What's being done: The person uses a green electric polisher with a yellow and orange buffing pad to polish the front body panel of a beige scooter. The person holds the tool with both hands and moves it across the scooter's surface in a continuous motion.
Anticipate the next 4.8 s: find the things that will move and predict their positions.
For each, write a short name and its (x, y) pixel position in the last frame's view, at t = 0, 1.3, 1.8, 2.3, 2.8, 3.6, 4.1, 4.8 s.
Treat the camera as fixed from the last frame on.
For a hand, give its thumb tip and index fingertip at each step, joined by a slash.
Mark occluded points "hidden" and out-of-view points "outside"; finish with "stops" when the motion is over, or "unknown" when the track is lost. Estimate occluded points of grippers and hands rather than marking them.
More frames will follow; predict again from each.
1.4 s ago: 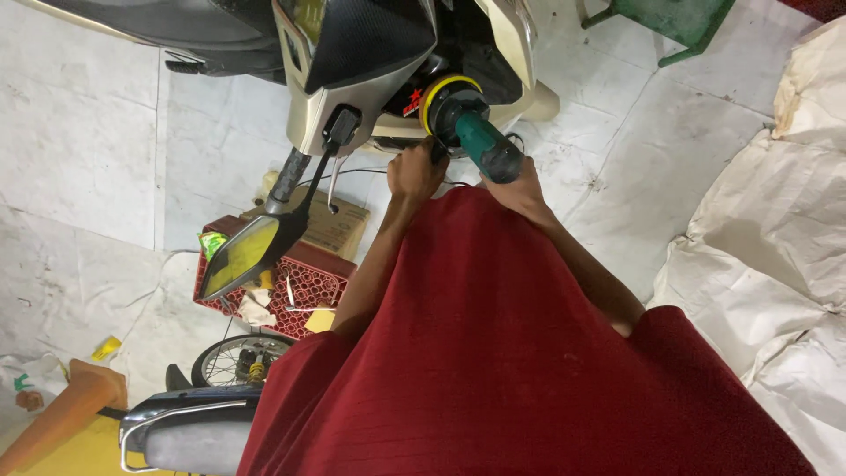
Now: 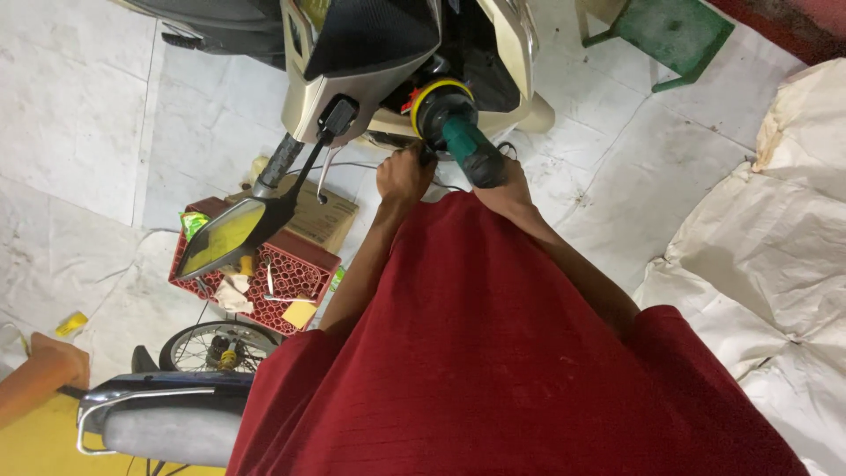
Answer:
green electric polisher with yellow pad: (457, 134) (435, 129) (462, 111) (449, 131) (434, 121) (435, 128) (463, 100) (457, 106)
left hand: (435, 159)/(422, 152) (419, 158)/(405, 154) (439, 142)/(428, 135) (430, 157)/(417, 149) (417, 150)/(406, 146) (420, 159)/(407, 150) (439, 131)/(427, 124) (435, 136)/(426, 132)
right hand: (472, 175)/(480, 167) (457, 165)/(462, 156) (475, 153)/(487, 146) (469, 167)/(475, 162) (457, 158)/(466, 155) (460, 163)/(465, 153) (478, 144)/(491, 133) (476, 149)/(492, 133)

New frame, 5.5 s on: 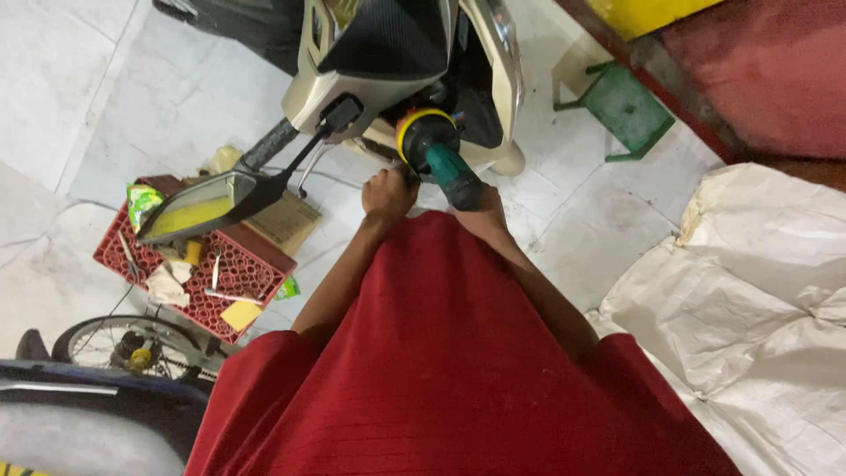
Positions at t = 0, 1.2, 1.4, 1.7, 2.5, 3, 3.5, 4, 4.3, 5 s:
green electric polisher with yellow pad: (439, 159) (468, 131) (459, 130) (454, 139) (458, 125) (468, 114) (471, 130) (446, 152) (458, 143) (452, 150)
left hand: (417, 179)/(406, 172) (440, 156)/(429, 150) (430, 155)/(421, 149) (432, 162)/(422, 160) (436, 151)/(421, 145) (441, 140)/(430, 134) (448, 152)/(433, 146) (427, 171)/(416, 166) (435, 169)/(424, 158) (431, 173)/(422, 165)
right hand: (451, 198)/(459, 195) (472, 173)/(484, 156) (466, 170)/(475, 159) (465, 175)/(471, 164) (467, 164)/(477, 160) (477, 154)/(486, 146) (480, 173)/(491, 160) (462, 185)/(467, 171) (468, 185)/(480, 178) (468, 192)/(475, 186)

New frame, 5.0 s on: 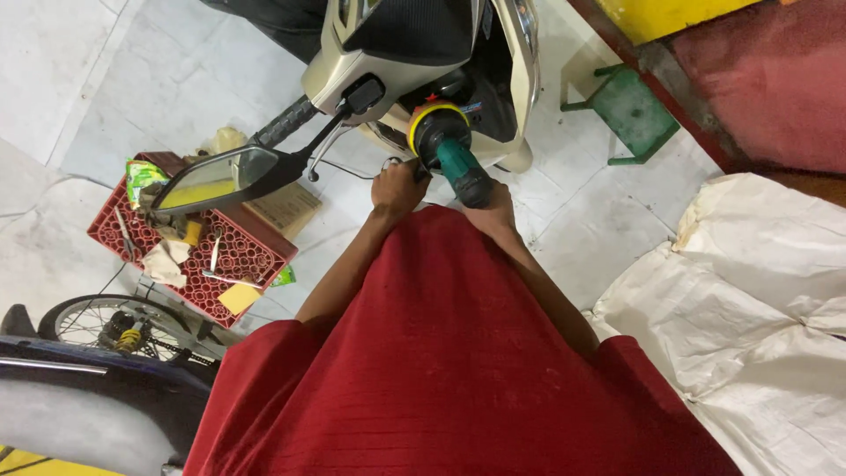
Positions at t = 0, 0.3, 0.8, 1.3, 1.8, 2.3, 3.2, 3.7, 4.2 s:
green electric polisher with yellow pad: (449, 152) (455, 133) (449, 150) (449, 135) (452, 144) (439, 135) (428, 148) (447, 126) (412, 148)
left hand: (428, 174)/(419, 166) (429, 159)/(419, 152) (427, 173)/(418, 163) (423, 163)/(415, 154) (429, 171)/(418, 159) (418, 162)/(409, 153) (413, 174)/(404, 168) (426, 153)/(415, 150) (399, 176)/(391, 171)
right hand: (463, 196)/(471, 190) (460, 175)/(474, 156) (462, 193)/(470, 188) (456, 176)/(469, 165) (463, 185)/(476, 178) (454, 176)/(462, 170) (449, 185)/(455, 169) (461, 167)/(475, 159) (436, 182)/(443, 166)

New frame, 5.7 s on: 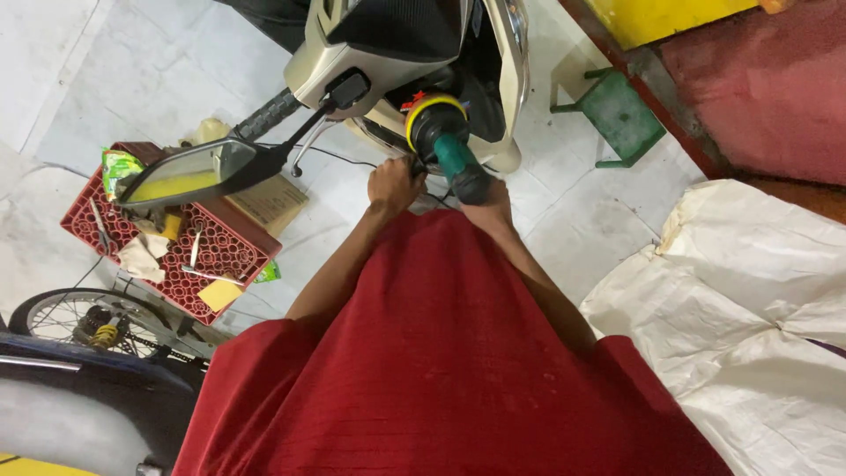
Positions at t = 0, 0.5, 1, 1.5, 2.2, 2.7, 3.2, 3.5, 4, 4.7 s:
green electric polisher with yellow pad: (447, 147) (472, 133) (434, 145) (416, 133) (404, 140) (435, 141) (418, 157) (443, 144) (419, 165) (418, 161)
left hand: (425, 173)/(414, 162) (443, 158)/(433, 147) (414, 171)/(405, 164) (399, 163)/(388, 157) (389, 169)/(380, 166) (413, 171)/(400, 165) (404, 182)/(393, 179) (424, 172)/(412, 167) (407, 190)/(399, 188) (409, 187)/(399, 188)
right hand: (463, 194)/(471, 188) (473, 175)/(486, 164) (449, 182)/(457, 174) (438, 172)/(442, 161) (430, 178)/(436, 168) (446, 180)/(458, 179) (433, 194)/(442, 178) (458, 185)/(467, 179) (441, 199)/(448, 183) (446, 201)/(447, 174)

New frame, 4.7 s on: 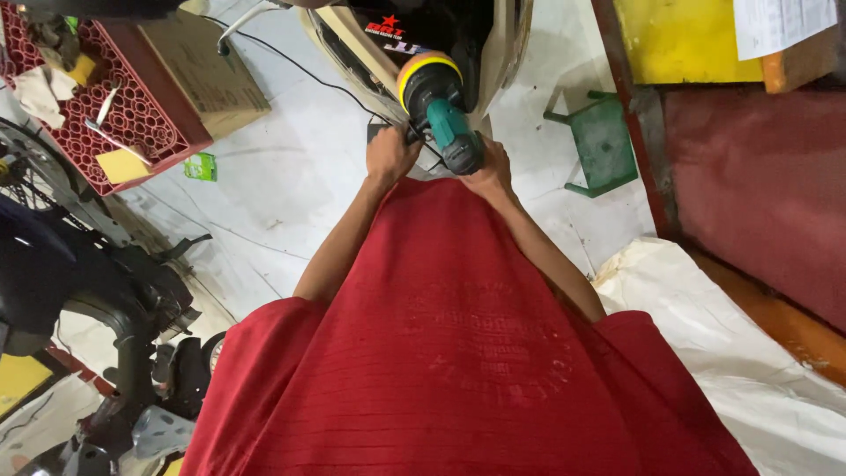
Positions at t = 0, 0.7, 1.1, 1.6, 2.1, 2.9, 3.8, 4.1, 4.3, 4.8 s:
green electric polisher with yellow pad: (442, 115) (444, 121) (468, 120) (447, 122) (459, 100) (445, 77) (406, 61) (404, 72) (432, 69) (420, 59)
left hand: (422, 140)/(410, 136) (425, 144)/(415, 140) (443, 143)/(432, 136) (426, 145)/(416, 141) (429, 125)/(421, 118) (410, 98)/(402, 86) (368, 79)/(360, 68) (371, 90)/(361, 78) (394, 83)/(386, 73) (389, 78)/(377, 63)
right hand: (455, 168)/(466, 140) (456, 162)/(471, 144) (474, 161)/(483, 156) (456, 164)/(468, 148) (462, 146)/(471, 139) (444, 125)/(455, 123) (399, 112)/(412, 107) (405, 122)/(416, 113) (422, 115)/(438, 114) (417, 107)/(428, 105)

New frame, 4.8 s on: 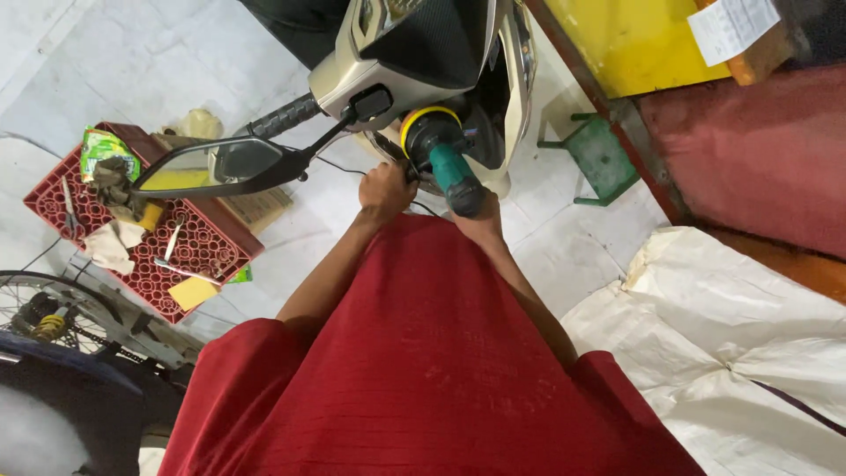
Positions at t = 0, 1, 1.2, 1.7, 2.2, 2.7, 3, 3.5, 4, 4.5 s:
green electric polisher with yellow pad: (443, 159) (446, 163) (454, 151) (430, 171) (421, 155) (441, 162) (421, 154) (439, 166) (414, 175) (441, 157)
left hand: (419, 180)/(405, 169) (423, 186)/(415, 176) (425, 175)/(415, 168) (406, 194)/(399, 187) (396, 181)/(390, 170) (415, 188)/(408, 178) (398, 183)/(390, 171) (414, 192)/(405, 182) (395, 200)/(387, 194) (417, 184)/(405, 175)
right hand: (449, 199)/(457, 194) (455, 204)/(463, 195) (456, 191)/(465, 186) (445, 211)/(455, 203) (437, 197)/(446, 185) (450, 202)/(464, 196) (439, 198)/(446, 185) (447, 206)/(459, 199) (433, 216)/(445, 194) (451, 196)/(461, 189)

